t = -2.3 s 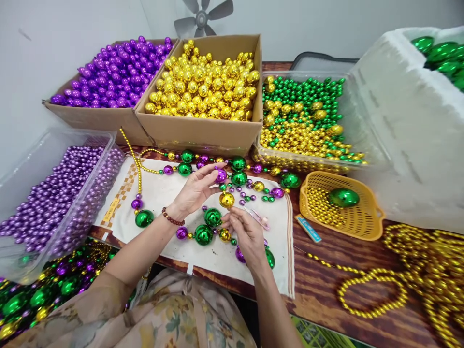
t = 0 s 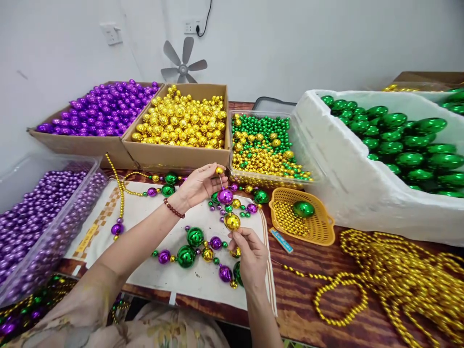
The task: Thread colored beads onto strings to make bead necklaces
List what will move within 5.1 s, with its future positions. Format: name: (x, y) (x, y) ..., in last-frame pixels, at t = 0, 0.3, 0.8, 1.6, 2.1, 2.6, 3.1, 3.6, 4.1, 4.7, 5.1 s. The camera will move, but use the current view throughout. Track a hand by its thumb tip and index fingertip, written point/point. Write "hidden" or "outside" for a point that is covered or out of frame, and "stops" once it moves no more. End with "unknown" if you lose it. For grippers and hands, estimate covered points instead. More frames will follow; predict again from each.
long beading needle: (228, 203) (226, 204) (219, 200) (238, 193) (250, 194) (251, 182) (250, 150) (206, 141) (190, 153) (194, 177) (181, 175)
multicolored bead necklace strand: (203, 251) (202, 250) (201, 251) (203, 250) (202, 250) (197, 253) (188, 256) (184, 262) (189, 258) (193, 256) (191, 255)
medium purple bead: (225, 196) (224, 195) (217, 189) (224, 203) (219, 204) (200, 207) (187, 207) (172, 216) (159, 222) stops
medium gold bead: (232, 222) (232, 221) (221, 212) (206, 213) (203, 210) (184, 213) (174, 217) (170, 234) stops
left hand: (219, 165)/(222, 169) (218, 167)/(219, 169) (218, 174)/(222, 173) (238, 196)/(242, 200) (234, 199)/(235, 204) (217, 200)/(217, 206) (200, 197)/(205, 199) (175, 206)/(179, 202) (161, 212)/(164, 213) (152, 213)/(157, 215) (153, 213)/(158, 208)
right hand: (234, 231)/(232, 236) (233, 230)/(230, 234) (220, 219)/(220, 223) (241, 190)/(243, 194) (244, 193)/(246, 197) (237, 185)/(233, 189) (235, 169)/(234, 177) (199, 159)/(201, 170) (185, 184)/(187, 184) (185, 207)/(188, 205) (179, 208)/(180, 202)

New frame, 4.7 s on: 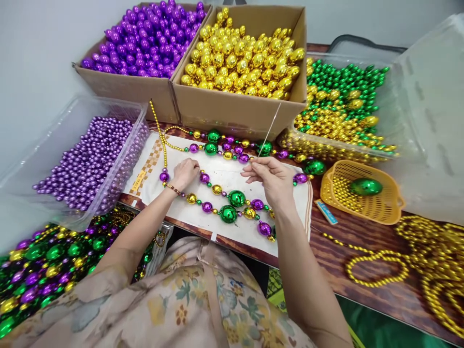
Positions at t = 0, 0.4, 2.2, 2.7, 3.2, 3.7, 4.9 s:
long beading needle: (269, 130) (250, 127) hidden (239, 137) (224, 158) (215, 162) (222, 144)
multicolored bead necklace strand: (243, 210) (241, 209) hidden (242, 210) (237, 206) (232, 206) (238, 206)
large green bead: (365, 187) (365, 187) (405, 165) (201, 153) (205, 142) (199, 136) (227, 155)
left hand: (196, 168)/(199, 171) (198, 169)/(201, 165) (437, 162)/(439, 164) (200, 140)/(207, 136) (200, 132)/(204, 131) (191, 125)/(200, 128) (233, 153)/(224, 134)
right hand: (251, 163)/(251, 162) (243, 163)/(241, 158) unknown

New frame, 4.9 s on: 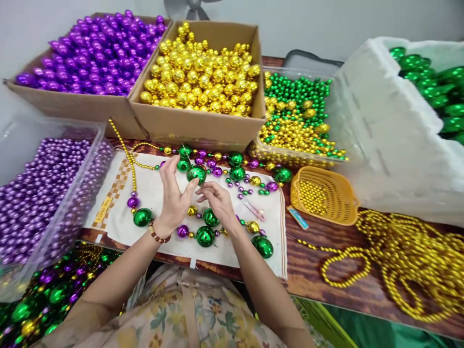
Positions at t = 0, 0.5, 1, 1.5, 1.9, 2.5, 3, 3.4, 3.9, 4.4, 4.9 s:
long beading needle: (190, 162) (188, 163) (185, 165) (183, 166) (182, 174) (177, 166) (208, 154) (225, 154) (232, 146) (251, 145) (203, 156)
large green bead: (196, 174) (197, 176) (198, 177) (194, 181) (190, 183) (184, 177) (193, 181) (187, 183) (185, 186) (179, 186) (174, 188)
small purple bead: hidden hidden hidden (156, 153) (156, 154) (174, 164) hidden hidden hidden hidden hidden

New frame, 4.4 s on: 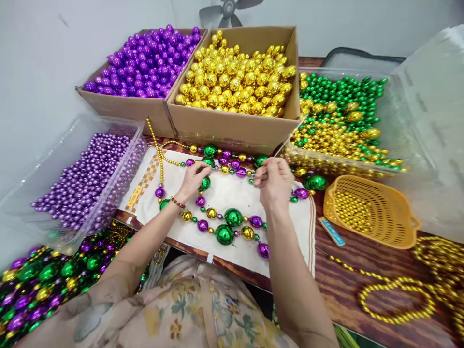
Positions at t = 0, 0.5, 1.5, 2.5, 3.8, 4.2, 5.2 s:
long beading needle: (282, 146) (230, 155) (226, 159) (212, 176) hidden hidden (203, 167)
large green bead: (204, 183) (192, 187) stops
medium gold bead: hidden (193, 149) (203, 141) (196, 149) hidden (223, 170) (210, 175)
small green bead: hidden hidden hidden hidden hidden (282, 183) (192, 151)
left hand: (210, 170)/(210, 172) (199, 142)/(200, 140) (205, 139)/(205, 133) (194, 145)/(192, 146) (283, 198)/(285, 202) (279, 184)/(284, 183) (192, 148)/(192, 146)
right hand: (270, 158)/(265, 166) (223, 180)/(221, 182) (227, 183)/(225, 183) (220, 189)/(215, 190) unknown

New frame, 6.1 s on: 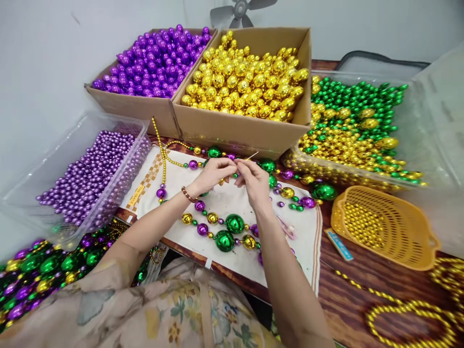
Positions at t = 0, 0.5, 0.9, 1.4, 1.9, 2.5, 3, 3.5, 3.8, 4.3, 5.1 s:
long beading needle: (248, 159) (267, 137) (291, 128) (212, 143) (219, 152) (281, 212) (340, 269) hidden hidden hidden hidden
multicolored bead necklace strand: (235, 234) (234, 236) (230, 236) (219, 234) (219, 233) (225, 233) (230, 233) (226, 231) (227, 231) (223, 229) (219, 230)
medium gold bead: (221, 182) (203, 179) (190, 177) (176, 174) (168, 180) stops
small green bead: hidden hidden hidden (170, 171) (165, 174) (161, 176) stops
left hand: (238, 166)/(234, 172) (225, 173)/(221, 178) (202, 173)/(202, 177) (175, 161)/(175, 162) (173, 167)/(173, 169) (169, 167)/(169, 168) (168, 164)/(168, 164) (165, 165)/(164, 166) (167, 168)/(166, 168) (166, 170)/(166, 172) (167, 173)/(168, 175)
right hand: (239, 164)/(236, 164) (239, 151)/(236, 158) (264, 148)/(262, 155) (199, 161)/(200, 166) (203, 165)/(206, 169) (254, 189)/(257, 190) (341, 277)/(339, 280) (314, 262)/(316, 269) (266, 206)/(264, 207) (178, 191)/(184, 186) (189, 191)/(195, 186)

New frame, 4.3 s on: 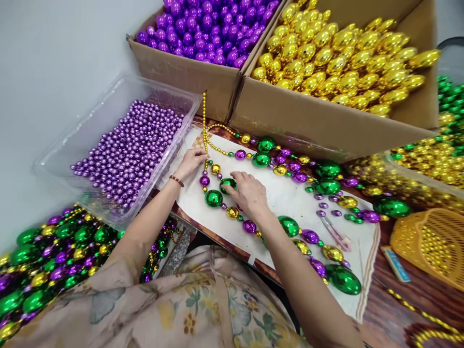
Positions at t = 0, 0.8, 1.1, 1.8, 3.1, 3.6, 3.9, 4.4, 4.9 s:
large green bead: (228, 185) (242, 186) (242, 184) (242, 182) hidden hidden hidden (247, 183) (247, 183)
medium gold bead: (215, 169) (215, 169) (215, 169) (215, 169) (225, 169) stops
right hand: (226, 183)/(229, 177) (236, 184)/(239, 179) (239, 181)/(243, 175) (235, 182)/(240, 172) (223, 173)/(227, 167) (228, 173)/(229, 169) (226, 173)/(228, 168) (208, 190)/(215, 186) (216, 186)/(218, 186)

